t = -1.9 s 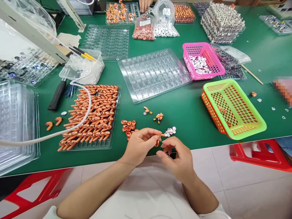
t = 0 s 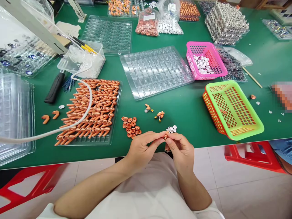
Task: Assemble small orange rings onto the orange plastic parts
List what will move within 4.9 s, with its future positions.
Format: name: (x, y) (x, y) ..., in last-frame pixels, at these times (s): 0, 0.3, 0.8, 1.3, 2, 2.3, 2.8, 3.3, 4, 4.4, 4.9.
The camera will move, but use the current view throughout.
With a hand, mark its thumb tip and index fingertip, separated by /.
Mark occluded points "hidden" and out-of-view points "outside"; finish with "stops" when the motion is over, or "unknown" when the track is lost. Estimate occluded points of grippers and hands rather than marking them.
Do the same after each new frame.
orange plastic earbud shell: (165, 137) (165, 140) (163, 141) (165, 143) (164, 143) (164, 143) (162, 142) (164, 143) (164, 142) (162, 143) (163, 144)
left hand: (162, 139)/(168, 134) (163, 142)/(167, 139) (164, 143)/(166, 142) (161, 145)/(167, 143) (158, 145)/(166, 143) (158, 144)/(165, 144) (156, 144)/(165, 143) (156, 145)/(166, 145) (158, 144)/(167, 141) (157, 143)/(166, 140) (157, 146)/(166, 141)
right hand: (169, 139)/(167, 136) (168, 140)/(165, 138) (167, 144)/(165, 139) (168, 145)/(166, 141) (168, 144)/(165, 141) (167, 145)/(165, 141) (164, 146)/(163, 141) (165, 146)/(163, 144) (165, 146)/(163, 144) (164, 144)/(161, 141) (162, 147)/(157, 141)

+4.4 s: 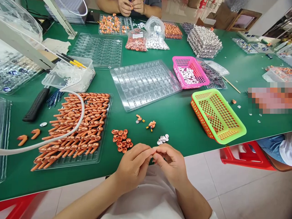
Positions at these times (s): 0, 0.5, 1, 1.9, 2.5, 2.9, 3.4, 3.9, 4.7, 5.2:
orange plastic earbud shell: (154, 155) (154, 156) (153, 157) (154, 157) (154, 162) (152, 164) (151, 164) (150, 157) (155, 161) (156, 163)
thin metal pick tool: hidden hidden (163, 165) hidden hidden hidden (160, 171) hidden hidden hidden
left hand: (149, 156)/(157, 152) (149, 159)/(158, 153) (147, 160)/(155, 159) (148, 160)/(157, 160) (154, 163)/(151, 165) (153, 167)/(150, 165) (154, 163)/(151, 163) (155, 163)/(154, 161) (153, 168)/(158, 167) (155, 166)/(159, 164)
right hand: (156, 156)/(153, 153) (154, 159)/(148, 153) (155, 161)/(148, 152) (157, 161)/(150, 151) (159, 167)/(150, 156) (158, 165)/(145, 158) (155, 176)/(145, 155) (161, 162)/(151, 150) (158, 163)/(157, 162) (159, 165)/(156, 164)

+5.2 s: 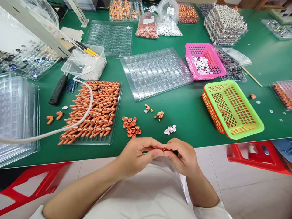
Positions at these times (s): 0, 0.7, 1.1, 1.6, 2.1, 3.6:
orange plastic earbud shell: (163, 149) (161, 147) (161, 148) (161, 148) (159, 151) (163, 140)
left hand: (162, 152)/(166, 151) (162, 148)/(157, 148) (162, 147)/(155, 149) (161, 157)/(162, 138) (164, 162)/(166, 144) (160, 145)/(161, 142)
right hand: (166, 151)/(163, 150) (160, 153)/(159, 146) (159, 154)/(155, 139) (162, 153)/(158, 146) (161, 156)/(156, 153) (164, 142)/(159, 140)

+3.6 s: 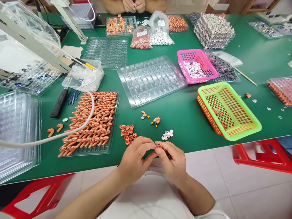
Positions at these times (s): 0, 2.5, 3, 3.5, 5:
orange plastic earbud shell: (158, 147) (59, 158) (58, 159) (65, 155) hidden
thin metal pick tool: hidden hidden hidden (151, 153) (153, 126)
left hand: (156, 151)/(156, 148) (68, 154)/(72, 155) (68, 152)/(71, 155) (73, 151)/(75, 154) unknown

